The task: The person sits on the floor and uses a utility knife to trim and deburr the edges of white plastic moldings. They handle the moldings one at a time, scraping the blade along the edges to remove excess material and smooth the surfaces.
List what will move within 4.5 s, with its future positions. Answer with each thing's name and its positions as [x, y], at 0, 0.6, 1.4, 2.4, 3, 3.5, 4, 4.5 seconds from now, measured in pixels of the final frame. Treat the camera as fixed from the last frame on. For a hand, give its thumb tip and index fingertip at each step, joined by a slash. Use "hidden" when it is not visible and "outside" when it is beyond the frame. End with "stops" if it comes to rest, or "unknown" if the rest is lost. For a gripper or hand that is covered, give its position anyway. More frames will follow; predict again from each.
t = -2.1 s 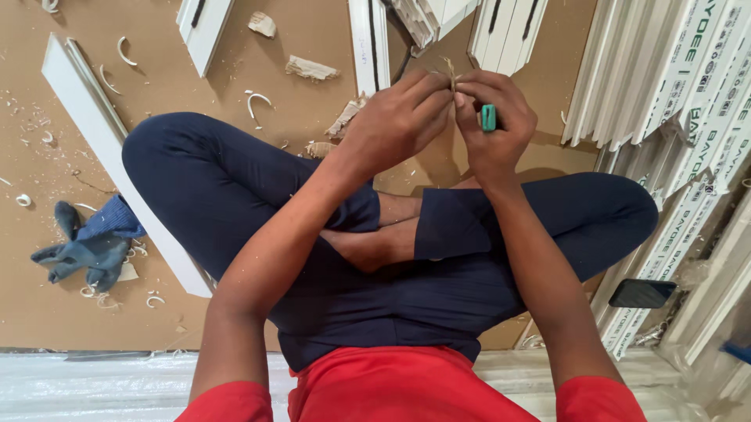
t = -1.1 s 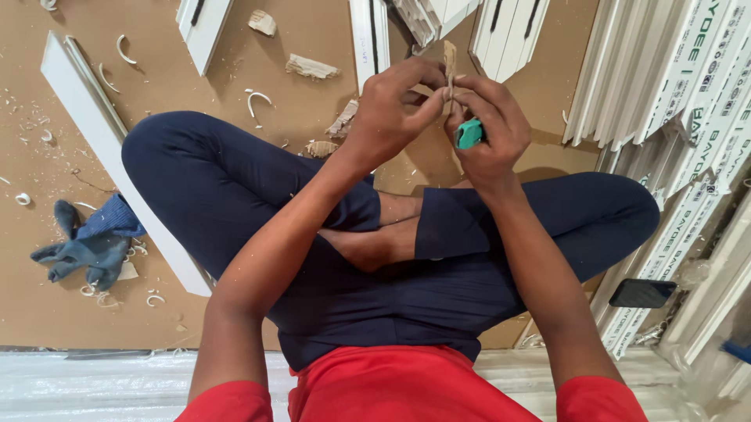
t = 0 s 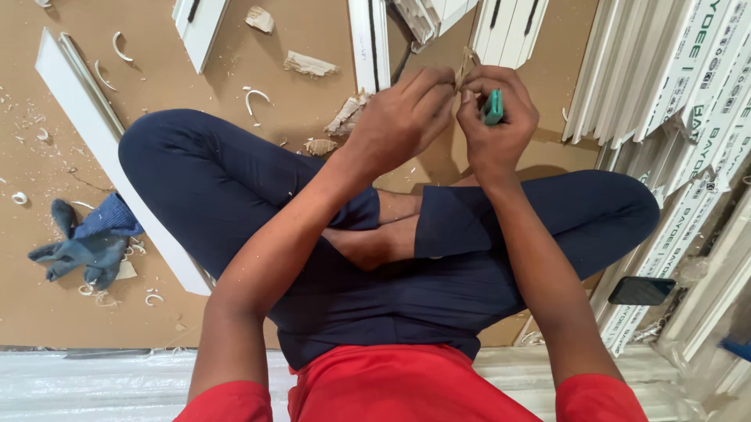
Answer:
green utility knife: [494, 108] [492, 107] [491, 106] [487, 97] [494, 102] [468, 116] [474, 111] [466, 117]
crumpled brown paper scrap: [464, 73] [464, 72] [461, 73] [463, 59] [446, 49] [447, 63] [439, 76] [433, 73]
left hand: [446, 108]/[446, 91] [449, 104]/[446, 90] [445, 97]/[443, 91] [450, 78]/[451, 69] [431, 65]/[431, 61] [437, 76]/[435, 75] [437, 80]/[436, 80] [419, 68]/[423, 78]
right hand: [466, 90]/[469, 87] [465, 87]/[468, 87] [467, 91]/[473, 91] [465, 86]/[471, 79] [467, 84]/[469, 87] [450, 98]/[459, 81] [449, 94]/[456, 86] [443, 99]/[449, 82]

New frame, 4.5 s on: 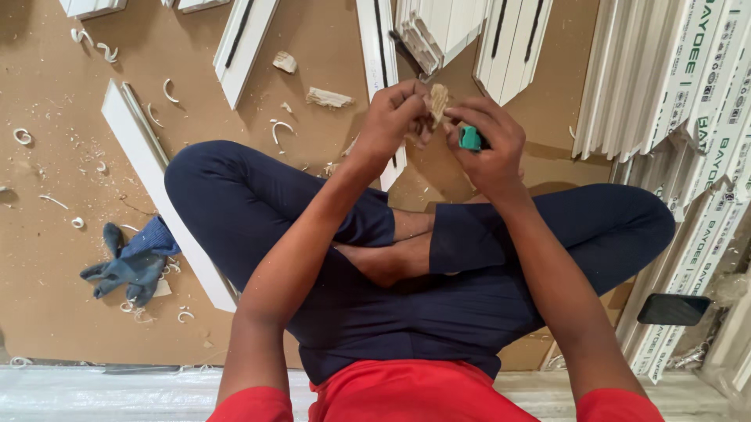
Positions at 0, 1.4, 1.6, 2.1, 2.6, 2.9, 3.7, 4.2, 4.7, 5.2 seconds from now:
green utility knife: [469, 138] [472, 130] [472, 130] [467, 137] [463, 142] [457, 148] [487, 127] [474, 129] [467, 131] [490, 116]
crumpled brown paper scrap: [438, 103] [445, 107] [445, 108] [446, 118] [445, 122] [442, 130] [448, 107] [446, 108] [445, 115] [453, 114]
left hand: [426, 100]/[430, 109] [437, 114]/[440, 110] [437, 114]/[438, 111] [445, 124]/[435, 120] [445, 128]/[434, 124] [442, 132]/[431, 126] [433, 111]/[431, 105] [443, 117]/[439, 111] [444, 121]/[437, 118] [433, 118]/[435, 110]
right hand: [447, 125]/[451, 109] [445, 119]/[456, 109] [447, 120]/[457, 109] [447, 123]/[457, 115] [444, 126]/[455, 120] [440, 132]/[453, 124] [466, 112]/[469, 109] [449, 117]/[455, 108] [445, 121]/[453, 109] [469, 104]/[464, 109]

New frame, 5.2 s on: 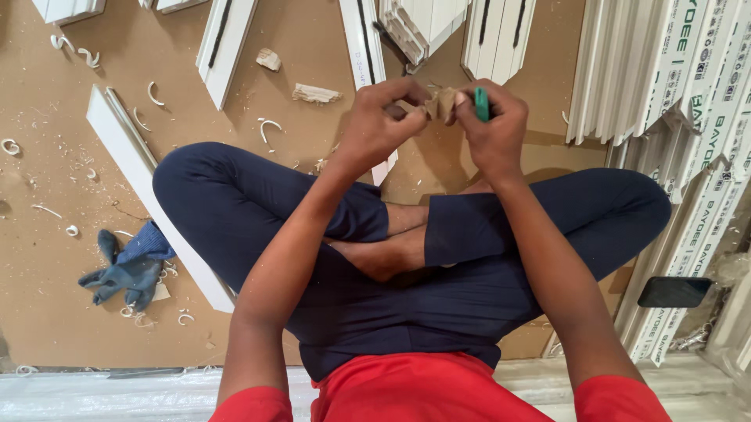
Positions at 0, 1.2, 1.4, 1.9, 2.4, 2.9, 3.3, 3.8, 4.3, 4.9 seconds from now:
green utility knife: [481, 104] [447, 131] [452, 128] [467, 109] [466, 110] [462, 116] [460, 116] [462, 118] [463, 116] [459, 121]
crumpled brown paper scrap: [442, 104] [424, 100] [426, 97] [431, 96] [432, 101] [437, 98] [436, 96] [437, 97] [440, 102] [431, 98]
left hand: [422, 110]/[424, 101] [422, 91]/[426, 74] [419, 97]/[425, 75] [430, 97]/[430, 103] [426, 100]/[426, 96] [431, 106]/[430, 100] [435, 109]/[434, 99] [433, 108]/[432, 98] [434, 110]/[428, 106] [421, 98]/[422, 94]
right hand: [458, 93]/[455, 99] [437, 118]/[437, 108] [443, 115]/[442, 104] [439, 105]/[448, 99] [444, 100]/[455, 95] [439, 105]/[447, 95] [440, 107]/[446, 94] [440, 106]/[446, 95] [445, 109]/[455, 97] [441, 106]/[447, 94]

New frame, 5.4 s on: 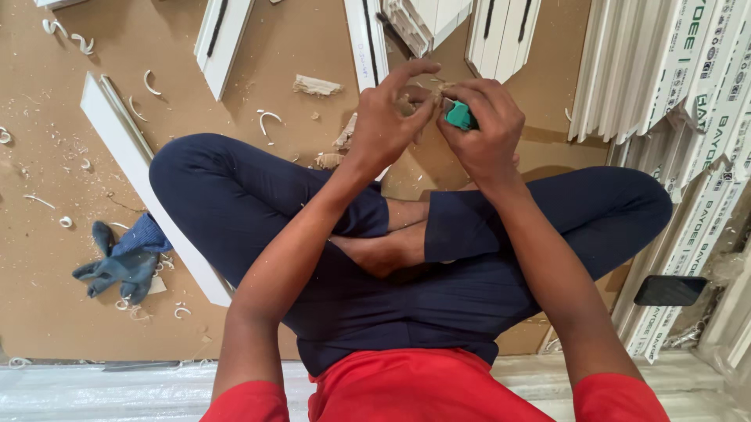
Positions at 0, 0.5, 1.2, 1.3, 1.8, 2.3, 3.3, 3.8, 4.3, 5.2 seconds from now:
green utility knife: [458, 115] [461, 111] [463, 111] [463, 111] [460, 115] [468, 109] [480, 96] [468, 103] [460, 113] [449, 105]
crumpled brown paper scrap: [437, 90] [436, 90] [436, 89] [435, 91] [431, 102] [433, 96] [410, 86] [426, 91] [432, 99] [415, 100]
left hand: [433, 100]/[435, 64] [430, 96]/[430, 63] [432, 95]/[429, 60] [434, 95]/[430, 57] [429, 107]/[430, 61] [427, 104]/[426, 62] [413, 96]/[403, 92] [419, 92]/[413, 93] [432, 101]/[428, 97] [416, 104]/[418, 91]
right hand: [442, 106]/[451, 91] [443, 105]/[451, 86] [443, 102]/[450, 88] [443, 101]/[451, 89] [442, 110]/[449, 102] [447, 103]/[456, 96] [462, 89]/[471, 90] [437, 99]/[449, 80] [437, 103]/[449, 91] [425, 98]/[435, 86]

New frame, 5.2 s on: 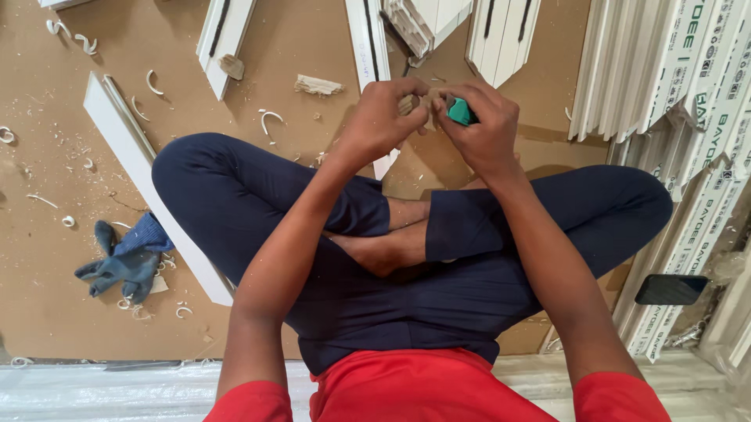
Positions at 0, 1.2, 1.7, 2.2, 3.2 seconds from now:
green utility knife: [460, 111] [490, 117] [480, 115] [466, 123] [452, 48]
crumpled brown paper scrap: [427, 105] hidden [436, 96] [434, 92] hidden
left hand: [428, 110]/[430, 97] [469, 120]/[474, 114] [436, 89]/[431, 89] [425, 98]/[430, 76] outside
right hand: [437, 104]/[447, 92] [466, 118]/[478, 102] [472, 94]/[475, 74] [465, 88]/[462, 88] [440, 53]/[441, 48]

